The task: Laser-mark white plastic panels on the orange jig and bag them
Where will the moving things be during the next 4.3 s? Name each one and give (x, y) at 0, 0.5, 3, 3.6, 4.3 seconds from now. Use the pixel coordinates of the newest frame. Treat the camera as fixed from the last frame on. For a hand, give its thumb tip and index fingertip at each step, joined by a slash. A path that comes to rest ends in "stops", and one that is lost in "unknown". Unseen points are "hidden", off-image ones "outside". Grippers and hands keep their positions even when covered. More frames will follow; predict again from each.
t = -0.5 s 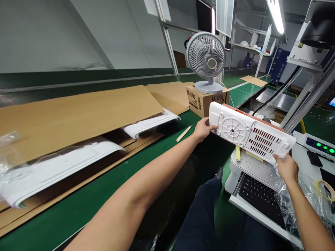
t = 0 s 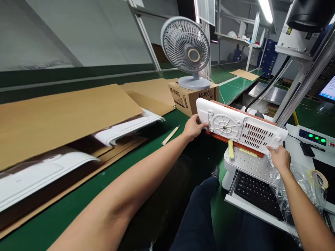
clear plastic bag: (296, 195) (298, 196) hidden outside outside

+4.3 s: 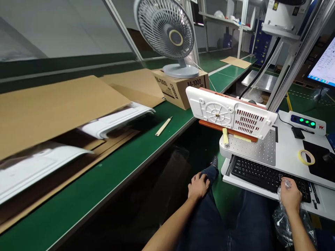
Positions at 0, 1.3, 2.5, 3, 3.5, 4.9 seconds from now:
clear plastic bag: (291, 224) (288, 218) (286, 215) (284, 209) (285, 211) (235, 216)
left hand: (208, 179)/(207, 176) (207, 179)/(207, 176) (211, 176)/(211, 174) (210, 175)/(211, 174) (198, 179)/(199, 175) (237, 204)/(229, 200)
right hand: (284, 182)/(283, 180) (282, 183)/(283, 180) (283, 180)/(283, 179) (282, 181)/(282, 180) (282, 183)/(280, 181) (247, 205)/(239, 196)

